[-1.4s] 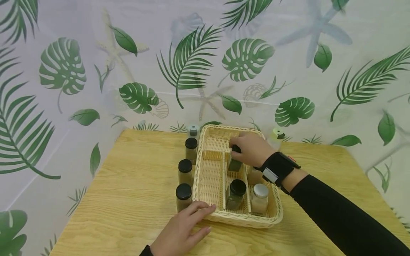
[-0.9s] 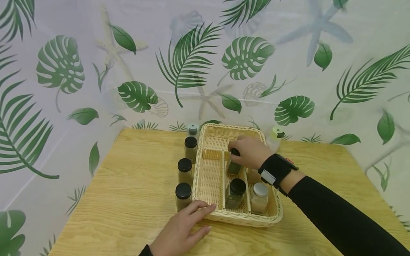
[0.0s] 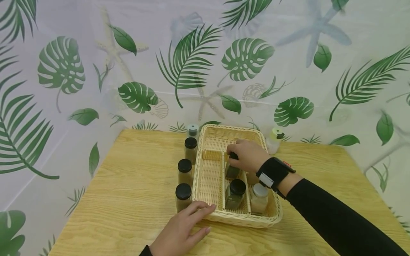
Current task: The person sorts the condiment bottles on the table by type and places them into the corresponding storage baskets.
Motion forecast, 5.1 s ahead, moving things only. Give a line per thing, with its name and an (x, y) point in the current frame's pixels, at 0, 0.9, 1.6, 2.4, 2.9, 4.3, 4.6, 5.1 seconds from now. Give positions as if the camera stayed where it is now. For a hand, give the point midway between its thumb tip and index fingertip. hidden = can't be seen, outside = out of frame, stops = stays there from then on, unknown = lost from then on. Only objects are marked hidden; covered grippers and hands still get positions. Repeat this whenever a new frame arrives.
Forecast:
right hand: (232, 156) (239, 151) (268, 144) (274, 133) (273, 131) (270, 135) stops

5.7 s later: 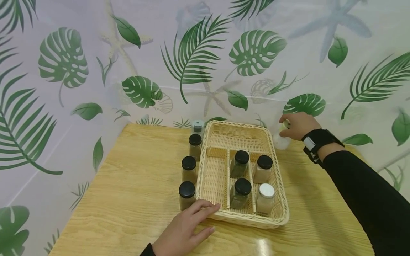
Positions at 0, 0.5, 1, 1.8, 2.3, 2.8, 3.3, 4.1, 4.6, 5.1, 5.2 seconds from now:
shaker bottle with light green cap: (283, 137) (283, 128) (271, 127) (254, 125) (242, 125) (231, 129) (225, 132) (220, 135) stops
right hand: (280, 128) (280, 121) (270, 120) (253, 118) (241, 118) (231, 121) (225, 123) (220, 127) (221, 127) (230, 126) (241, 130)

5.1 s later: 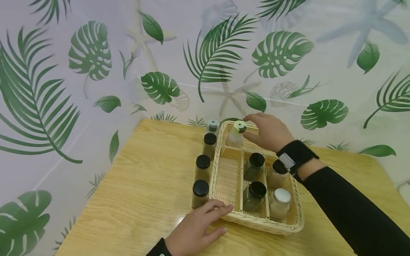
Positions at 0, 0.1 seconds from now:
right hand: (247, 128) (258, 133)

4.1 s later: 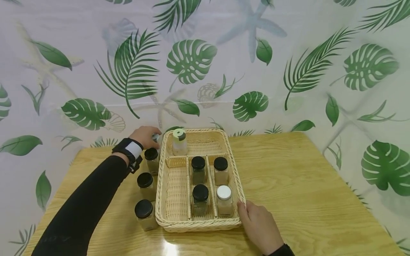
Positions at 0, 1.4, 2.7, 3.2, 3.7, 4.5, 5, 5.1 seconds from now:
shaker bottle with blue cap: (156, 141) (149, 125) (189, 111) (204, 116) (213, 124) (214, 133) (213, 136) (212, 136)
left hand: (171, 139) (163, 115) (201, 99) (217, 106) (226, 114) (228, 124) (226, 128) (226, 128)

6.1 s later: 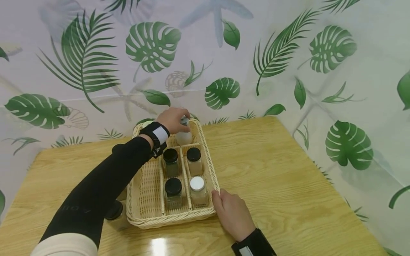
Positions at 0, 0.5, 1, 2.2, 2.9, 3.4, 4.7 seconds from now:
black-lidded jar of brown spice: (117, 215) (117, 215) (117, 215) (117, 215) (115, 212) (117, 212) (110, 207)
left hand: (198, 125) (200, 126) (190, 113) (122, 185) (132, 197) (134, 199) (125, 194)

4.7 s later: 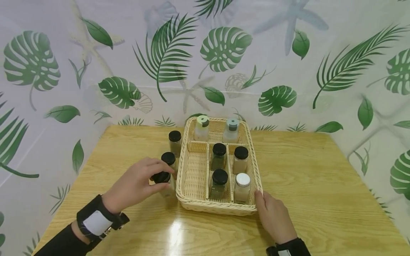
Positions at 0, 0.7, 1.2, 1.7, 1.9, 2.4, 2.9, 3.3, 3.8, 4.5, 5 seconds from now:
black-lidded jar of brown spice: (165, 185) (166, 171) (175, 166) (186, 158) (189, 155) (194, 149) (197, 148) stops
left hand: (181, 176) (184, 163) (191, 156) (202, 149) (206, 145) (210, 140) (215, 141) (217, 142) (216, 143) stops

